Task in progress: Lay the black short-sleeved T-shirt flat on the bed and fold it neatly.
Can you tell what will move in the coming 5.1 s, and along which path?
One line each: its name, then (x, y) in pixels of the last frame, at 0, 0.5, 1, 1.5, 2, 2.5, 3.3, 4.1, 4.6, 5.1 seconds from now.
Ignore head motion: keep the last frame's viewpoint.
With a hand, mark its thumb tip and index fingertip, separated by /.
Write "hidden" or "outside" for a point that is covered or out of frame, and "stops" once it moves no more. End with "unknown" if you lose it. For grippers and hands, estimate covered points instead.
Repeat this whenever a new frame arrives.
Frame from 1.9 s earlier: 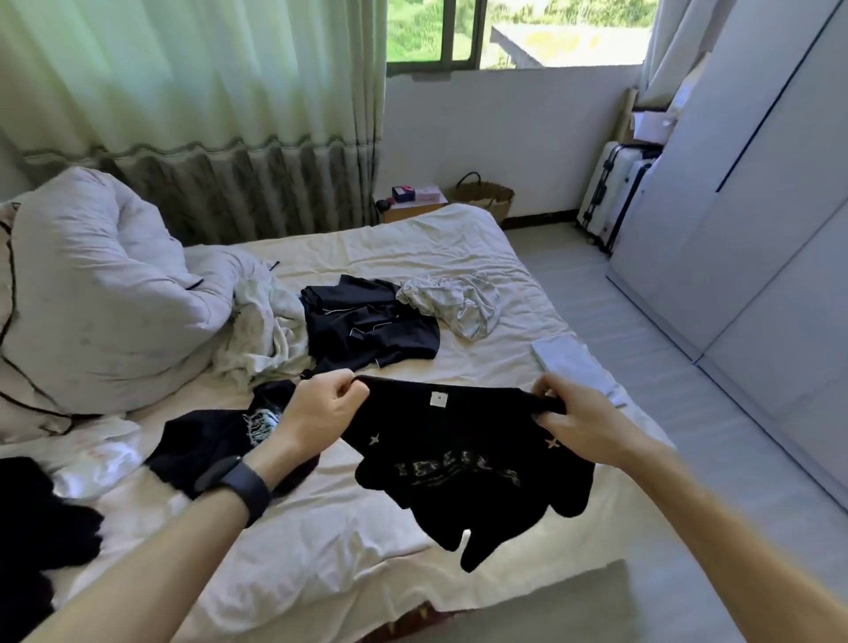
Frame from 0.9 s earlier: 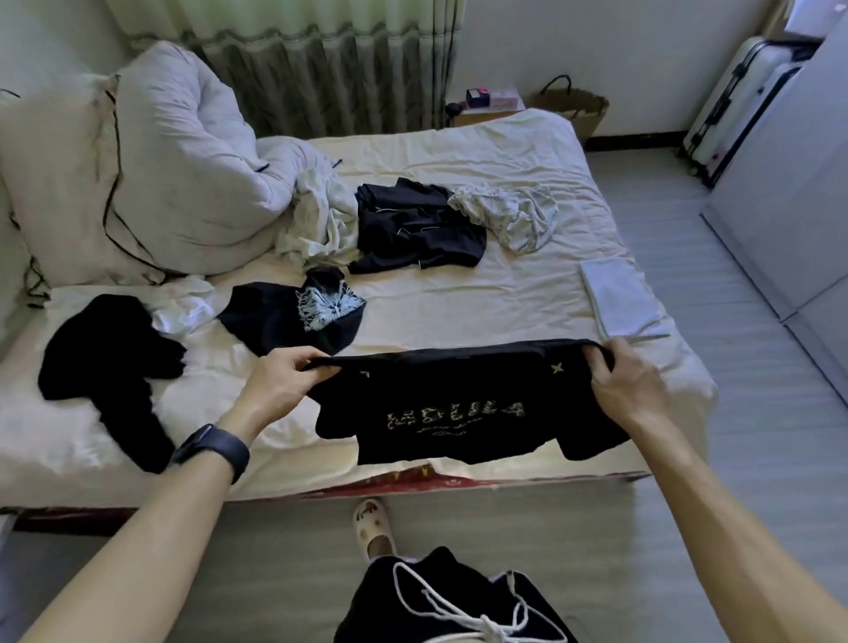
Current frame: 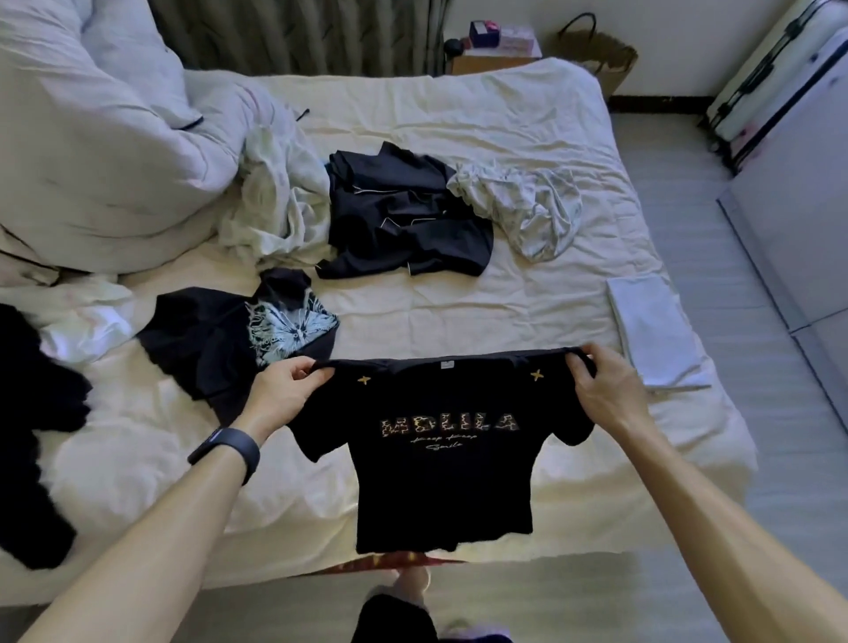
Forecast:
black T-shirt with leopard-print lettering: (445, 451) (437, 402) (439, 399) (439, 393) (468, 391) (471, 394) (447, 395) (455, 397) (459, 397) (443, 402)
left hand: (333, 365)/(330, 374) (355, 318)/(351, 327) (385, 325)/(376, 319) (446, 343)/(445, 320) (508, 334)/(508, 318) (539, 341)/(533, 336) (462, 338)/(462, 329) (506, 325)/(491, 324) (481, 359)/(474, 337) (458, 379)/(440, 355)
right hand: (570, 353)/(570, 357) (515, 312)/(518, 314) (481, 323)/(487, 317) (532, 341)/(546, 352) (550, 354)/(548, 360) (527, 372)/(535, 382) (494, 385)/(489, 399) (497, 376)/(494, 388) (503, 365)/(500, 381) (484, 356)/(494, 333)

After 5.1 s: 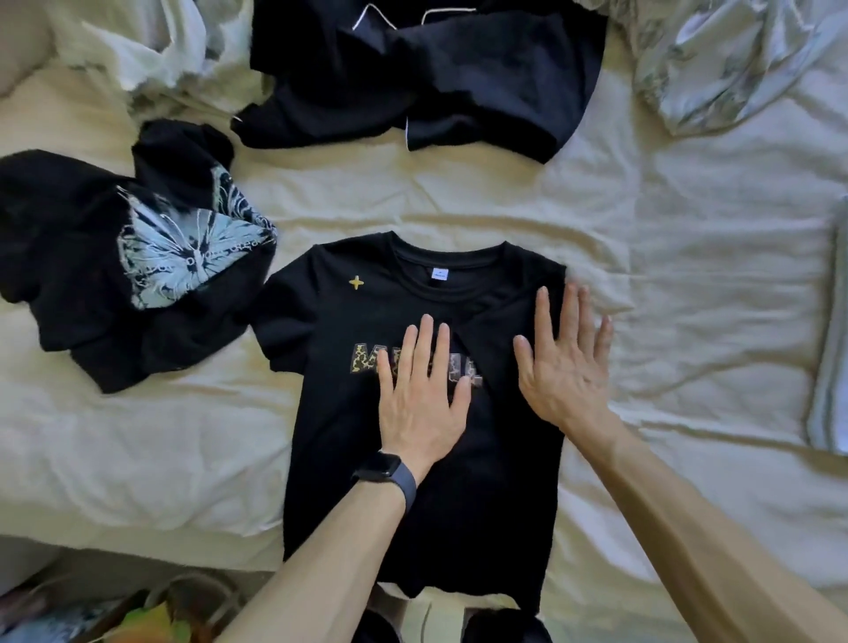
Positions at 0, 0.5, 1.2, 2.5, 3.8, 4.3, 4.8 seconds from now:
black T-shirt with leopard-print lettering: (424, 418) (409, 416) (347, 424) (394, 422) (422, 392) (424, 391) (418, 425)
left hand: (460, 378)/(436, 327) (290, 342)/(271, 352) (233, 337)/(231, 344) (295, 373)/(297, 371) (343, 249)/(323, 228) (294, 528)/(280, 533) (265, 552)/(254, 555)
right hand: (519, 337)/(549, 292) (284, 311)/(275, 263) (235, 301)/(224, 287) (301, 257)/(325, 267) (541, 262)/(580, 245) (515, 554)/(534, 561) (543, 602)/(545, 607)

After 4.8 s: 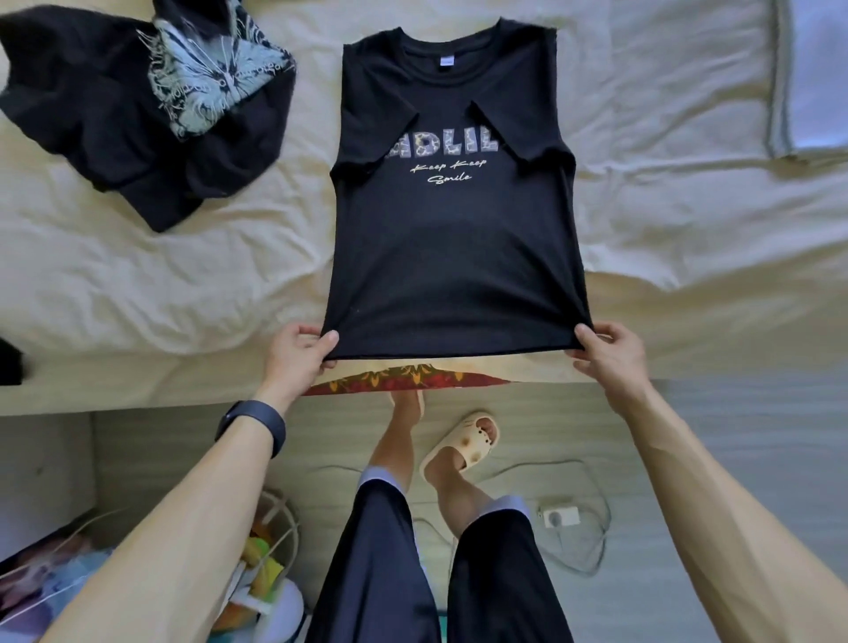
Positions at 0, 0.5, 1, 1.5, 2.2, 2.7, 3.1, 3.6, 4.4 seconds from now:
black T-shirt with leopard-print lettering: (453, 199) (459, 262) (455, 201) (459, 188) (459, 174) (459, 174) (456, 169) (465, 151) (381, 171)
left hand: (334, 333)/(324, 336) (305, 394)/(295, 383) (319, 222)/(319, 205) (338, 99)/(335, 120) (426, 168)/(407, 123) (417, 201)/(396, 152) (542, 244)/(556, 221) (557, 200)/(556, 203) (339, 239)/(347, 241)
right hand: (579, 327)/(581, 333) (617, 406)/(625, 402) (603, 219)/(610, 194) (586, 91)/(582, 108) (498, 143)/(512, 121) (572, 155)/(611, 131) (548, 117)/(556, 121) (561, 107)/(565, 111) (353, 109)/(354, 116)

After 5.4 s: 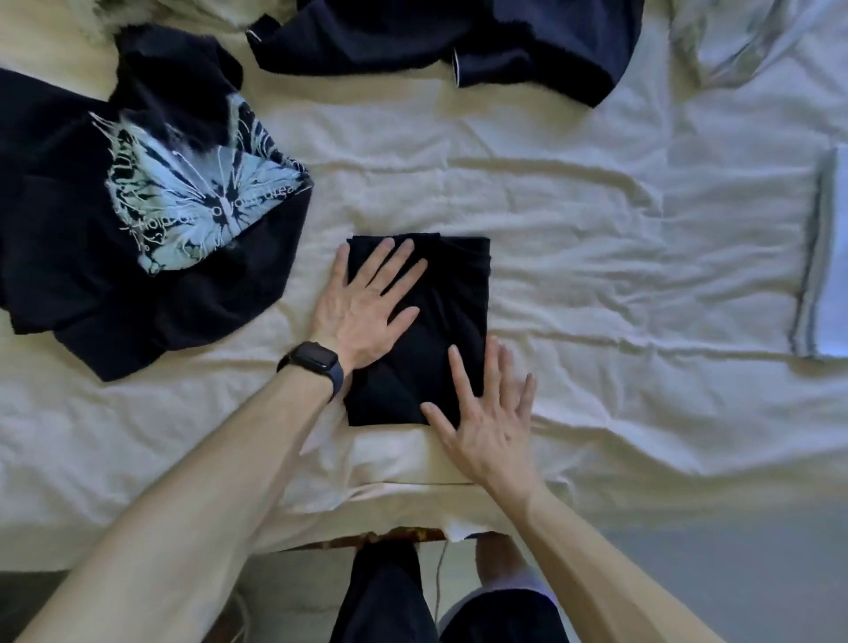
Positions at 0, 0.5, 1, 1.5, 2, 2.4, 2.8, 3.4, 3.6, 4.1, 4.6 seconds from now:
black T-shirt with leopard-print lettering: (419, 331) (425, 336) (423, 331) (641, 301) outside outside outside outside stops
left hand: (413, 306)/(417, 258) (446, 266)/(434, 238) (453, 265)/(448, 245) (596, 218)/(591, 201) outside outside outside outside outside outside outside
right hand: (429, 401)/(461, 346) (467, 404)/(493, 410) (434, 404)/(439, 406) (733, 378)/(742, 371) outside outside outside outside outside outside (822, 332)/outside

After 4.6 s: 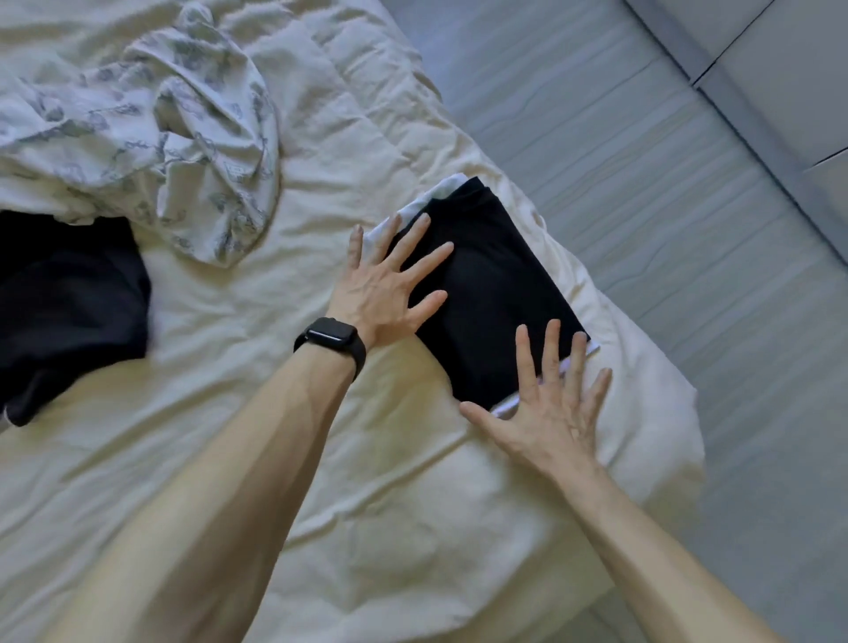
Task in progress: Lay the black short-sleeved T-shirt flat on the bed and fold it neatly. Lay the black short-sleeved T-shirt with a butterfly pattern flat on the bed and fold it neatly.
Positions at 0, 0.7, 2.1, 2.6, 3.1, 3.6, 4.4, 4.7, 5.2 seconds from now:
left hand: (436, 290)/(441, 243) outside unknown
right hand: (467, 401)/(530, 330) outside unknown

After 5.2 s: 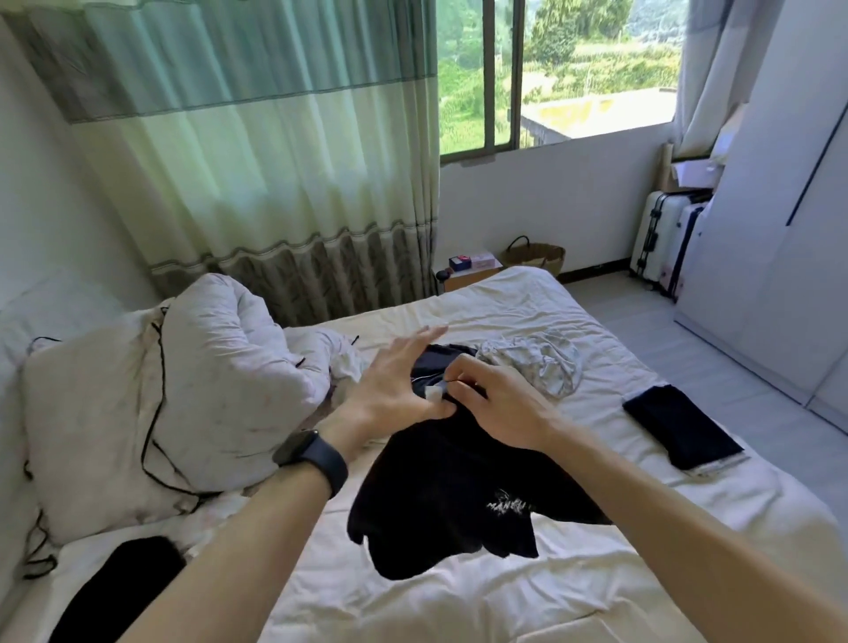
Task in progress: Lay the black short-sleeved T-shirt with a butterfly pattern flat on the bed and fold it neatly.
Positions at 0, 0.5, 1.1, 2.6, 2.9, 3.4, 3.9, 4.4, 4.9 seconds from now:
black T-shirt with butterfly pattern: (450, 491) (500, 439) (366, 452) outside outside outside (395, 554) (416, 554) (418, 561)
left hand: (450, 407)/(451, 338) (465, 338)/(457, 339) (279, 451)/(264, 438) (292, 636)/(295, 630) outside (269, 578)/(244, 597) (325, 469)/(321, 475) (350, 464)/(347, 460) outside
right hand: (452, 379)/(449, 382) (530, 437)/(529, 425) (428, 334)/(424, 347) (620, 555)/(621, 553) (667, 641)/outside (557, 513)/(560, 510) (465, 435)/(468, 439) (448, 455)/(448, 446) outside

